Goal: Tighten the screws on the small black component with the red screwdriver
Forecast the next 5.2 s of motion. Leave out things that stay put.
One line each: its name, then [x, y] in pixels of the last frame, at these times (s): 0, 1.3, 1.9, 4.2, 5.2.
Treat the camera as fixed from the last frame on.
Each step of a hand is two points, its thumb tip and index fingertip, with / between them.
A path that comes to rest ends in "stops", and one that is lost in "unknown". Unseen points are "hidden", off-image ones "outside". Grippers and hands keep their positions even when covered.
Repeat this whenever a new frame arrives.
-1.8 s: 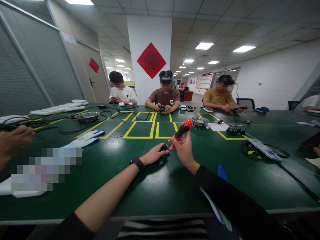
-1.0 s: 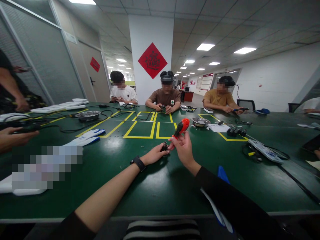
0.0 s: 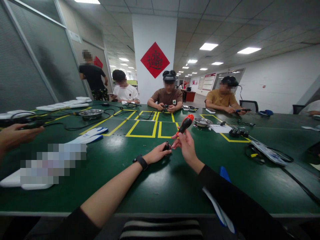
red and black screwdriver: [182, 129] [192, 133] [173, 145] [173, 155] [173, 155]
left hand: [172, 151]/[171, 150] [171, 151]/[172, 149] [169, 155]/[167, 148] [168, 155]/[172, 144] [170, 157]/[171, 143]
right hand: [181, 134]/[180, 130] [190, 132]/[185, 134] [171, 150]/[177, 153] unknown

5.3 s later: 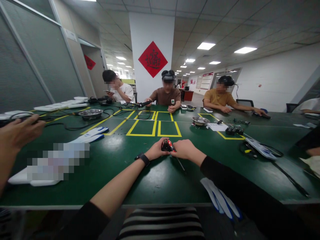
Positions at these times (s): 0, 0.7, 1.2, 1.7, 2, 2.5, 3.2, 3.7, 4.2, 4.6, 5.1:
red and black screwdriver: [171, 147] [185, 134] [188, 130] [186, 132] [185, 132] [185, 132] [185, 131] [181, 128] [184, 131] [181, 127] [182, 128]
left hand: [169, 154]/[170, 140] [172, 152]/[171, 142] [171, 152]/[169, 139] [171, 151]/[170, 146] [170, 150]/[169, 146] [170, 151]/[170, 146] [169, 148]/[170, 147] stops
right hand: [170, 151]/[176, 150] [187, 129]/[185, 134] [188, 129]/[185, 130] [180, 135]/[179, 132] [179, 136]/[178, 132] [178, 136]/[177, 133] [178, 136]/[177, 132] [178, 135]/[177, 129] [176, 135]/[180, 132] [178, 135]/[177, 130] [180, 133]/[179, 129]

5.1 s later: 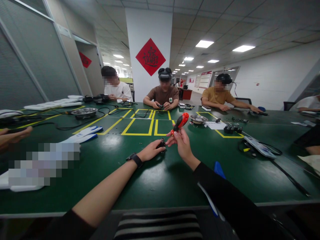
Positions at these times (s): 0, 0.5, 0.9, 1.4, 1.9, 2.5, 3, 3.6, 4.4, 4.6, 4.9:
right hand: [176, 132]/[175, 128] [174, 132]/[176, 128] [175, 132]/[175, 130] [177, 132]/[175, 128] [177, 131]/[175, 127] [176, 132]/[174, 128] [172, 135]/[173, 132] [170, 137]/[172, 134] [171, 136]/[175, 132] [171, 134]/[177, 130] [176, 132]/[175, 127]

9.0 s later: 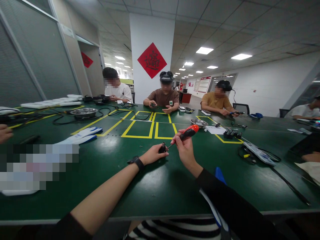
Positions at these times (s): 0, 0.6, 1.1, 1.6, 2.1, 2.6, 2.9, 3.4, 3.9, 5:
red and black screwdriver: [183, 136] [183, 136] [182, 135] [183, 137] [184, 136] [185, 137] [192, 136] [192, 141] [186, 139] [166, 143]
left hand: [169, 154]/[168, 151] [168, 153]/[169, 151] [168, 153]/[169, 151] [168, 152]/[169, 151] [168, 152]/[169, 151] [168, 152]/[169, 151] [168, 153]/[169, 150] [162, 156]/[164, 142] [143, 135]/[141, 131] [143, 143]/[143, 139]
right hand: [178, 137]/[181, 132] [178, 137]/[181, 133] [176, 138]/[179, 132] [178, 139]/[181, 130] [179, 140]/[182, 131] [178, 136]/[177, 137] [189, 134]/[185, 135] [199, 135]/[192, 143] [179, 137]/[181, 136] [173, 139]/[169, 142]

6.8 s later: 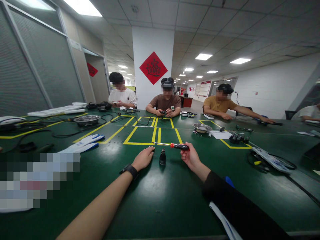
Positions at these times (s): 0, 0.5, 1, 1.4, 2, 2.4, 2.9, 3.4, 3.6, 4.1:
red and black screwdriver: [176, 146] [176, 146] [174, 149] [171, 155] [170, 165] stops
left hand: [153, 152]/[155, 148] [153, 143]/[154, 143] [150, 142]/[150, 144] [153, 144]/[153, 151] [164, 156]/[165, 159] [164, 155]/[165, 159] [164, 164]/[166, 153] [166, 164]/[165, 158] stops
right hand: [187, 143]/[183, 146] [186, 143]/[182, 147] [179, 148]/[179, 149] [172, 162]/[179, 158] [168, 157]/[168, 155] [169, 155]/[169, 156] [169, 159]/[168, 159] [168, 161]/[167, 162] [167, 161]/[166, 162] [169, 157]/[169, 156]

